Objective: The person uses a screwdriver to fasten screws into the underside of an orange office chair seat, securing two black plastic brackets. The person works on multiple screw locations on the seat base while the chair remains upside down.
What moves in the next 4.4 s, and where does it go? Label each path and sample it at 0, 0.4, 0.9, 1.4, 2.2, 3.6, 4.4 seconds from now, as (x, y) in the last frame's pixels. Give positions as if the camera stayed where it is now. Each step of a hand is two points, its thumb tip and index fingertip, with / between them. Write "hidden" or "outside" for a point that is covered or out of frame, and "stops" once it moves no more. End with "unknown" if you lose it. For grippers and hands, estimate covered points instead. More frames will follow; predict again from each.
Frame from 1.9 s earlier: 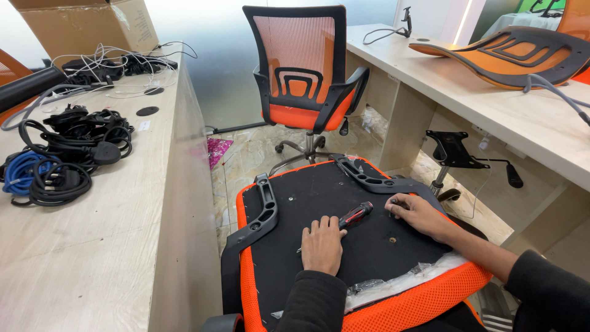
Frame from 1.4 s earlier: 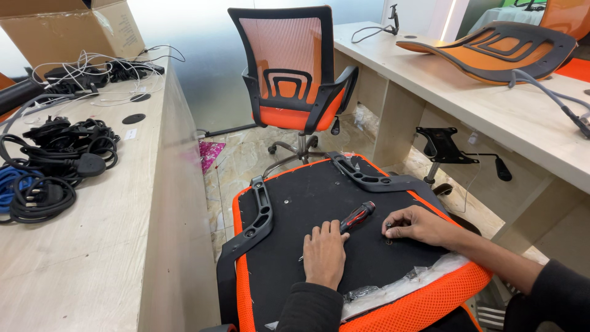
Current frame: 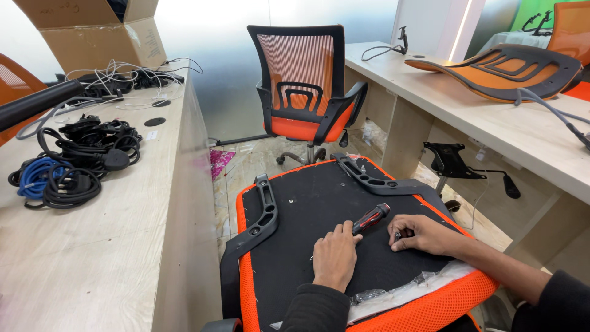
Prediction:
red and black screwdriver: (362, 224) (363, 225) (376, 227) (376, 228) (371, 203) (409, 181) (405, 185)
left hand: (360, 235)/(348, 231) (361, 236)/(350, 231) (372, 239)/(361, 236) (373, 239)/(361, 235) (368, 219)/(358, 204) (399, 242)/(393, 235) (398, 242)/(395, 237)
right hand: (393, 250)/(394, 245) (398, 251)/(396, 241) (404, 255)/(407, 251) (401, 258)/(402, 252) (395, 242)/(383, 224) (400, 208)/(399, 211) (398, 215)/(396, 214)

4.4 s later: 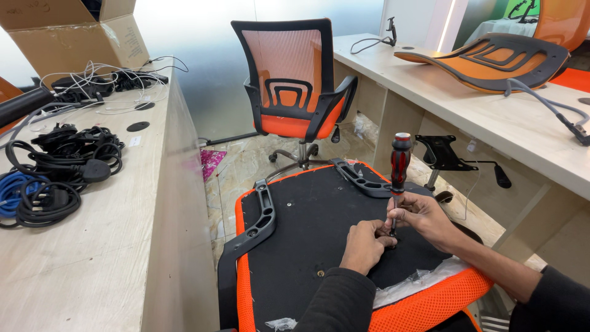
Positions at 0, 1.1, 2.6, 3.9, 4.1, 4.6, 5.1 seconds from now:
red and black screwdriver: (398, 183) (389, 189) (389, 185) (394, 185) (396, 187) (399, 189) (413, 191)
small metal screw: (393, 236) (391, 241) (391, 240) (394, 240) (396, 242) (403, 243) (412, 245)
left hand: (394, 241)/(391, 235) (398, 226)/(401, 223) (397, 228)/(400, 223) (397, 228)/(396, 225) (400, 228)/(403, 226) (406, 231)/(406, 228) (417, 233)/(418, 232)
right hand: (393, 213)/(390, 213) (394, 211)/(387, 213) (392, 207)/(387, 210) (395, 209)/(390, 210) (398, 208)/(390, 211) (402, 211)/(398, 214) (417, 211)/(407, 214)

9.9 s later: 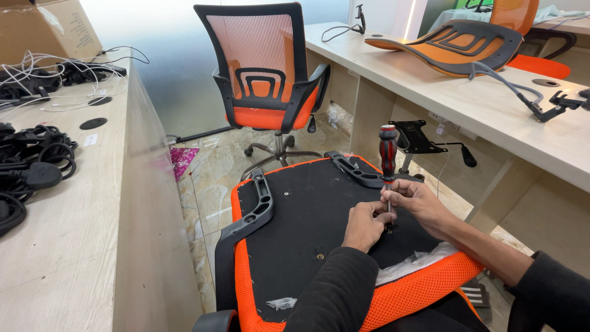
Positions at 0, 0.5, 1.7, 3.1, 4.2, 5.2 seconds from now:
left hand: (393, 215)/(393, 213) (395, 215)/(393, 213) (394, 216)/(397, 212) (393, 220)/(393, 215) (312, 191)/(319, 188) (393, 223)/(389, 220)

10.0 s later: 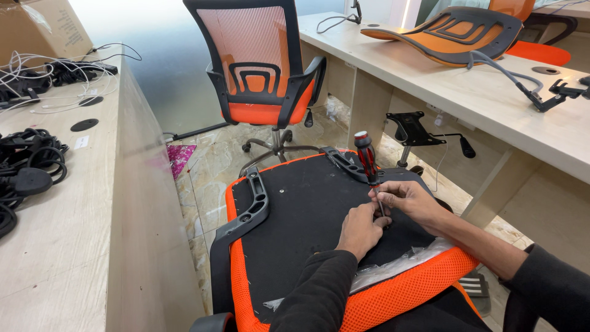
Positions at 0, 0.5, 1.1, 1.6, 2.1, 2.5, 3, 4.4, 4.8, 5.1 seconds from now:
red and black screwdriver: (372, 177) (379, 177) (378, 180) (375, 181) (374, 181) (380, 178) (379, 179) (383, 176) (380, 176) (385, 176)
right hand: (380, 196)/(372, 197) (382, 196)/(375, 199) (376, 204)/(375, 202) (376, 203)/(375, 204) (376, 201)/(371, 203) (376, 201)/(376, 202) (375, 203)/(377, 203) (379, 187)/(381, 183) (382, 184)/(378, 184) (387, 184)/(374, 184)

